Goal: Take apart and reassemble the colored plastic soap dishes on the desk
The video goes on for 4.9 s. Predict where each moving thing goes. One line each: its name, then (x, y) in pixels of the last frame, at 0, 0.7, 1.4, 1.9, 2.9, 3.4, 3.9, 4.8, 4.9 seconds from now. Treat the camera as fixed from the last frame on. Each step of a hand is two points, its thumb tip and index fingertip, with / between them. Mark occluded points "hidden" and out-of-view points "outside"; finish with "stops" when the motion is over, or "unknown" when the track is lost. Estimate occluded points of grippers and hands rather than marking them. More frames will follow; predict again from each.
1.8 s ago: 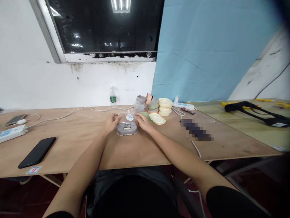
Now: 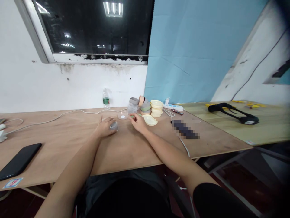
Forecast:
gray soap dish with cream base: (114, 127) (96, 118) stops
clear soap dish lid: (113, 124) (96, 115) stops
green soap dish insert: (137, 118) (137, 118) (137, 118) (137, 118) (135, 117) (125, 118) (124, 122) (120, 130) (121, 130)
cream soap dish base: (157, 104) (156, 103) (157, 102) (153, 93) (122, 134) stops
left hand: (115, 131)/(116, 121) (113, 129)/(112, 126) (113, 129)/(112, 126) (115, 127)/(111, 121) (117, 129)/(114, 126) (117, 125)/(113, 117) (117, 122)/(115, 123) (116, 130)/(109, 137) (115, 127)/(108, 136)
right hand: (131, 118)/(129, 115) (155, 105)/(154, 103) (157, 106)/(157, 105) (154, 102)/(155, 101) (132, 123)/(131, 120) (131, 122)/(130, 117) (130, 117)/(129, 120) (128, 119)/(127, 116) (125, 121)/(126, 119)

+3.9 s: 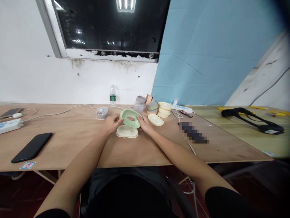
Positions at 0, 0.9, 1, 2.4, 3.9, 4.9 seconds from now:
green soap dish insert: (130, 119) (126, 126) (127, 126) (126, 126) (126, 125) (122, 120)
clear soap dish lid: (129, 113) (129, 113) (129, 113) (126, 122) (126, 121) (122, 117)
left hand: (124, 119)/(121, 120) (122, 126)/(114, 132) (121, 124)/(114, 132) (118, 117)/(115, 125) (118, 121)/(118, 119) (121, 124)/(121, 116)
right hand: (137, 115)/(135, 118) (133, 117)/(133, 113) (131, 119)/(132, 117) (133, 120)/(136, 128) (132, 121)/(136, 122) (133, 123)/(132, 123)

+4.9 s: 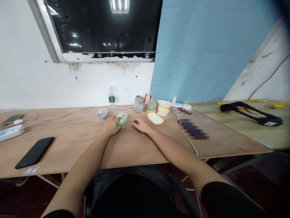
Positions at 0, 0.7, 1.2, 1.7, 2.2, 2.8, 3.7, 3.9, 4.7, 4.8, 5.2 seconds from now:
green soap dish insert: (122, 121) (113, 117) (119, 119) (106, 108) (100, 110) stops
clear soap dish lid: (121, 117) (112, 115) (119, 116) (106, 107) (100, 108) stops
cream soap dish base: (155, 118) (155, 118) (155, 118) (155, 118) (155, 118) (134, 120) (132, 128) (132, 128) (130, 130) (130, 132) (130, 133)
gray soap dish insert: (140, 99) (140, 99) (140, 99) (140, 99) (140, 99) (140, 99) (139, 99) (138, 96) (129, 120) (130, 126) (130, 127)
left hand: (121, 125)/(120, 117) (117, 121)/(111, 115) (121, 124)/(117, 116) (110, 116)/(104, 107) (104, 113)/(93, 108) (128, 126)/(126, 114) (129, 128)/(127, 124) (129, 128)/(127, 124) (122, 119)/(121, 122) (123, 123)/(122, 122) (123, 124)/(123, 120)
right hand: (133, 124)/(133, 124) (133, 124)/(133, 124) (133, 124)/(133, 124) (133, 124)/(133, 124) (139, 117)/(139, 117) (137, 119)/(135, 118) (138, 103)/(139, 100) (137, 102)/(140, 99) (136, 115)/(139, 121) (136, 121)/(140, 126) (137, 108)/(139, 107)

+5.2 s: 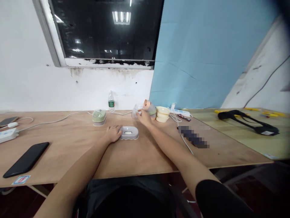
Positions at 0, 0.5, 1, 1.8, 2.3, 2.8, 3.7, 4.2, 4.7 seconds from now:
gray soap dish insert: (129, 132) (129, 132) (129, 133) (129, 133) (128, 132) (118, 116) (98, 112) stops
clear soap dish lid: (137, 110) (137, 110) (127, 120) (129, 128) (128, 127) (119, 113) (97, 108) stops
cream soap dish base: (163, 110) (163, 110) (163, 110) (163, 110) (163, 110) (163, 110) (163, 110) (163, 110) (138, 110)
left hand: (122, 129)/(122, 125) (122, 129)/(122, 125) (123, 126)/(117, 115) (122, 125)/(123, 129) (124, 129)/(122, 123) (116, 122)/(111, 109) (114, 119)/(108, 111) (125, 134)/(124, 130) (121, 125)/(117, 116)
right hand: (137, 113)/(138, 112) (138, 109)/(141, 107) (133, 120)/(135, 120) (134, 125)/(137, 131) (134, 124)/(136, 130) (137, 121)/(138, 128) (153, 114)/(154, 113) (163, 116)/(164, 114) (141, 115)/(139, 121)

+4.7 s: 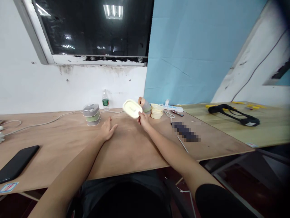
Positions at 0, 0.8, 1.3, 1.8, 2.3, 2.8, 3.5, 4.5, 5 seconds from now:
cream soap dish base: (132, 109) (123, 130) (122, 130) (121, 133) stops
pink soap dish insert: (141, 102) (141, 102) (130, 104) (122, 122) (121, 126) (121, 128) stops
clear soap dish lid: (133, 109) (133, 109) (133, 109) (133, 109) (133, 109) (133, 109) (131, 109) (121, 126) (120, 125)
left hand: (116, 125)/(111, 116) (119, 131)/(118, 128) (118, 128)/(114, 119) (115, 124)/(113, 113) (114, 121)/(114, 121) (114, 124)/(114, 125) (113, 123)/(113, 127) (114, 124)/(113, 130) (115, 122)/(114, 130)
right hand: (136, 114)/(134, 119) (140, 109)/(140, 104) (135, 113)/(137, 111) (129, 129)/(129, 125) (131, 121)/(128, 118) (128, 124)/(128, 127) (133, 109)/(134, 108) (126, 123)/(129, 130) (127, 121)/(129, 129)

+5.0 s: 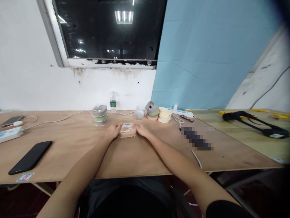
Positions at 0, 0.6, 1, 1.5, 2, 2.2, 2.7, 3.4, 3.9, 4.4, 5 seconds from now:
pink soap dish insert: (127, 131) (128, 128) (116, 121) (114, 119) (114, 119) (114, 120) (114, 119) (114, 119) (112, 120) stops
clear soap dish lid: (127, 127) (127, 124) (116, 118) (114, 116) stops
cream soap dish base: (165, 111) (165, 111) (165, 111) (164, 111) (167, 108) (167, 109) (166, 113) (167, 104) (129, 116) (130, 131) (130, 134)
left hand: (122, 123)/(120, 131) (126, 129)/(127, 126) (116, 125)/(117, 120) (116, 126)/(113, 118) unknown
right hand: (134, 123)/(136, 131) (133, 120)/(134, 127) (152, 113)/(151, 117) (164, 116)/(165, 113) (165, 114)/(167, 114) (164, 115)/(165, 115) (165, 116)/(164, 115) (168, 112)/(167, 111) (138, 117)/(139, 120) (136, 126)/(139, 127) (146, 117)/(147, 111)

